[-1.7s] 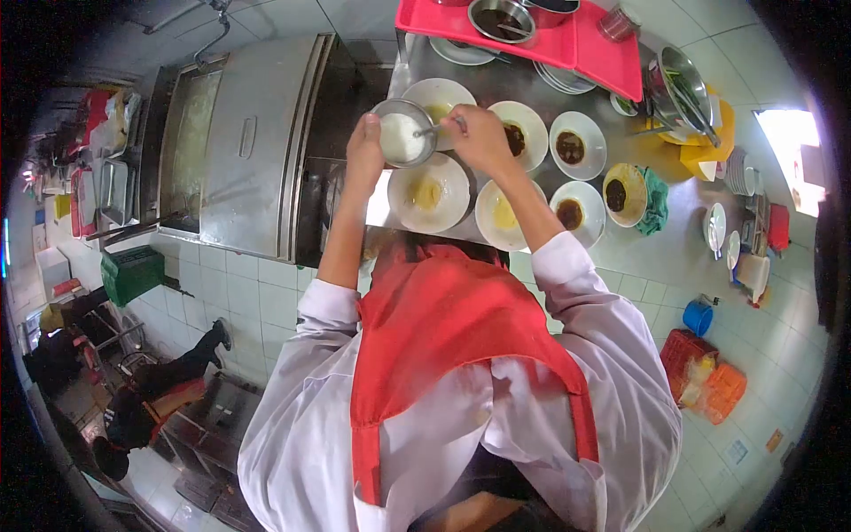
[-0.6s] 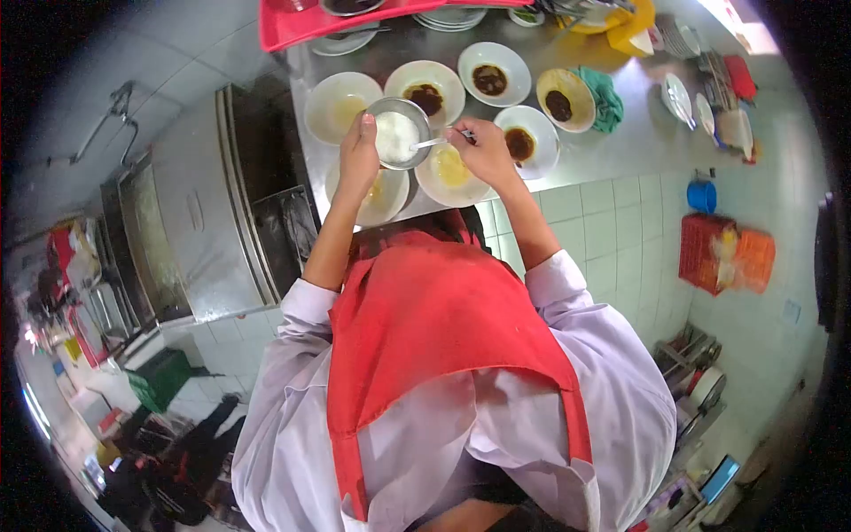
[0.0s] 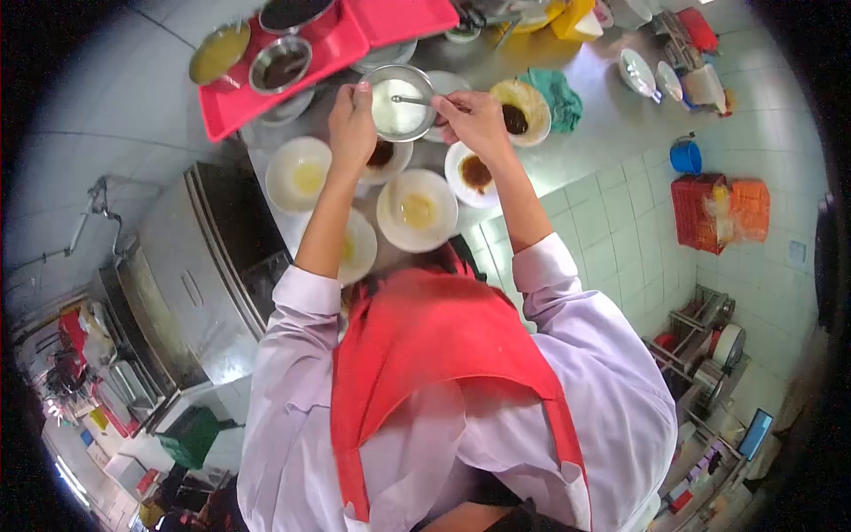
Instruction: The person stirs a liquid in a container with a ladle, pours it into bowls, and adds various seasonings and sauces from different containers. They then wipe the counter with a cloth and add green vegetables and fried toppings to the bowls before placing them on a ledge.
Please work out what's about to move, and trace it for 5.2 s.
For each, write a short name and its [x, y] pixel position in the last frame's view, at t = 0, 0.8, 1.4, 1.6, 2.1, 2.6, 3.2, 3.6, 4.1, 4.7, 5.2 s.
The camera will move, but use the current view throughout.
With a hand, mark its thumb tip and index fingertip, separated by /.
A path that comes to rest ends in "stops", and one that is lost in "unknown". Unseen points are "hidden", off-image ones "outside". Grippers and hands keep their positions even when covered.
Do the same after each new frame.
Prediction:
small steel bowl of white seasoning: [399, 102] [404, 4] stops
small metal seasoning spoon: [414, 100] [421, 7] stops
steel seasoning shaker: hidden outside [312, 144] [302, 143] [293, 151] [329, 214] [410, 180] [423, 179] [409, 25] outside outside
left hand: [360, 82]/[360, 89] outside [318, 166]/[302, 140] [313, 168]/[299, 140] [313, 176]/[284, 154] [342, 238]/[316, 210] [427, 205]/[411, 173] [434, 202]/[417, 172] [381, 115]/[391, 104] [279, 204]/[289, 192] [278, 199]/[294, 185]
right hand: [439, 99]/[441, 107] outside [310, 156]/[317, 118] [284, 162]/[281, 118] [288, 152]/[297, 103] [313, 257]/[303, 207] [401, 224]/[417, 173] [430, 201]/[447, 145] [407, 47]/[419, 6] outside outside/[330, 9]

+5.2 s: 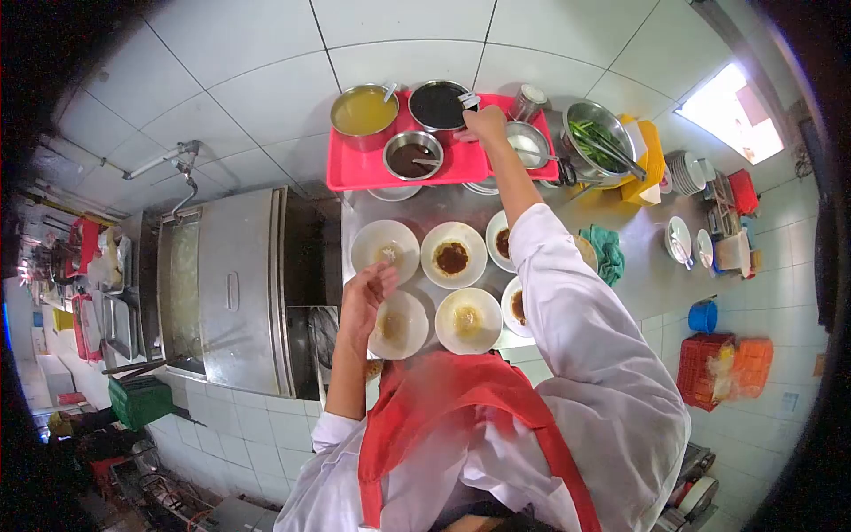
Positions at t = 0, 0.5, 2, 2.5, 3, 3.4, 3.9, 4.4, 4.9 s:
steel pot of dark sauce: [440, 108] [456, 94] [412, 268] [382, 280] [359, 290] [339, 299] [337, 307] [353, 304] [358, 301]
small metal sauce ladle: [469, 101] [485, 85] [425, 258] [411, 254] [397, 253] [403, 248] [400, 256] [363, 285] [363, 296]
left hand: [370, 269]/[385, 263] [395, 235]/[411, 232] [388, 296]/[398, 286] [361, 311]/[372, 300] [341, 318]/[353, 312] [324, 328]/[334, 321] [324, 338]/[335, 326] [336, 335]/[350, 325] [342, 332]/[353, 323]
right hand: [465, 112]/[464, 123] [486, 96]/[485, 108] [441, 252]/[438, 242] [423, 245]/[430, 243] [428, 237]/[431, 239] [429, 242]/[429, 237] [428, 265]/[423, 260] [375, 267]/[375, 265] [376, 296]/[377, 267]

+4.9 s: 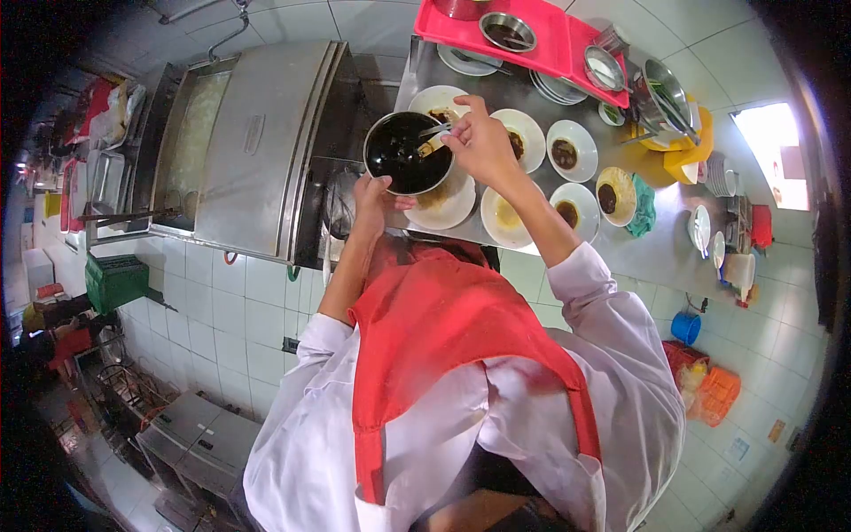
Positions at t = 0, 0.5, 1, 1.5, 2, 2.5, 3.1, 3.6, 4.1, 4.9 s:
steel pot of dark sauce: [408, 153] [410, 149] [394, 145] [395, 139] [446, 141] [510, 162] [509, 146] [513, 147] [540, 142] [594, 52]
small metal sauce ladle: [433, 132] [431, 157] [461, 163] [457, 193] [506, 171] [557, 195] [539, 223] [558, 221] [571, 167] [612, 63]
left hand: [385, 177]/[397, 174] [389, 175]/[399, 169] [372, 169]/[383, 168] [375, 163]/[383, 164] [418, 158]/[426, 160] [482, 170]/[489, 173] [481, 155]/[485, 158] [484, 154]/[491, 158] [513, 149]/[518, 158] [576, 60]/[579, 75]
right hand: [446, 137]/[455, 108] [448, 151]/[454, 149] [496, 156]/[502, 158] [488, 210]/[485, 206] [542, 192]/[541, 191] [585, 206]/[583, 213] [556, 249]/[555, 246] [570, 265]/[571, 254] [593, 182]/[590, 180] [652, 163]/[655, 158]

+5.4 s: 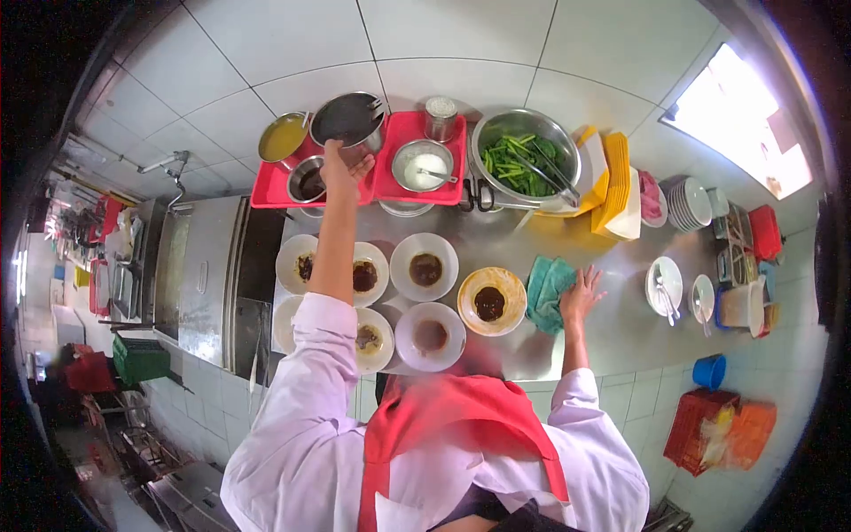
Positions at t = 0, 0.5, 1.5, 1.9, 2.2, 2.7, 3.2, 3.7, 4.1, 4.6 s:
green cloth: [549, 293] [549, 289] [569, 330] [570, 332] [584, 299] [537, 320] [571, 394] [579, 420] [594, 380] [600, 307]
left hand: [336, 140]/[351, 145] [333, 131]/[344, 134] [340, 139]/[347, 138] [361, 145]/[337, 146] [363, 144]/[341, 134] [544, 347]/[544, 329] [591, 418]/[560, 418] [595, 445]/[597, 432] [606, 385]/[595, 388] [647, 279]/[631, 273]
right hand: [571, 294]/[578, 269] [555, 298]/[570, 275] [558, 354]/[587, 346] [563, 349]/[588, 342] [589, 316]/[599, 310] [573, 334]/[558, 334] [587, 409]/[585, 403] [600, 440]/[597, 432] [637, 416]/[631, 413] [758, 288]/[756, 286]

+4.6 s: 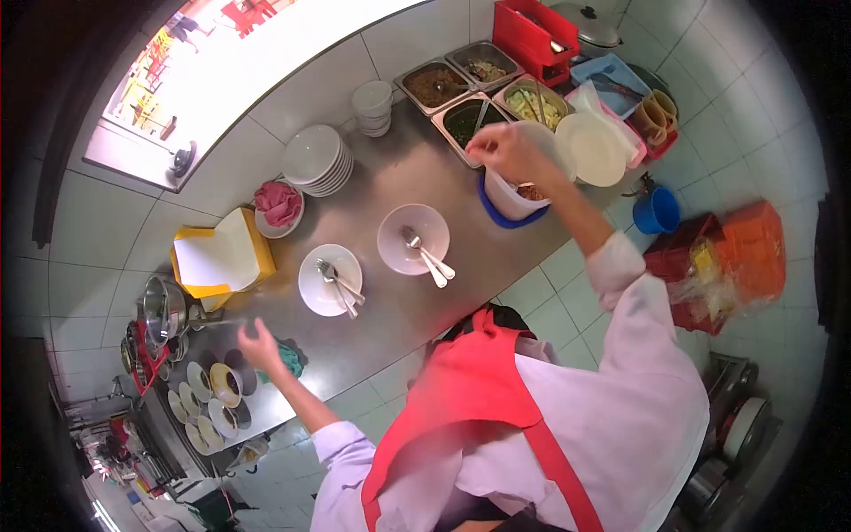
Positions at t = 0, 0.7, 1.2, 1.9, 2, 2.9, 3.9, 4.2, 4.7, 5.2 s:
small white soup bowl: [372, 98] [373, 96] [372, 96] [412, 83] [414, 81] [404, 41] outside outside stops
long metal garnish spoon: [480, 117] [474, 119] [464, 91] [426, 58] [430, 57] [480, 89] [496, 117] [493, 117] [499, 118] [521, 106]
left hand: [259, 318]/[245, 325] [392, 99]/[360, 85] [387, 99]/[356, 77] [426, 91]/[395, 59] [429, 90]/[398, 58] [420, 45]/[382, 19] outside outside [426, 75]/[408, 44] [424, 219]/[403, 188]
right hand: [472, 155]/[470, 153] [490, 119]/[490, 116] [483, 100]/[487, 99] [449, 70]/[454, 67] [453, 69]/[458, 67] [502, 92]/[505, 93] [507, 124]/[510, 124] [505, 124]/[509, 125] [507, 127]/[510, 124] [551, 107]/[551, 102]

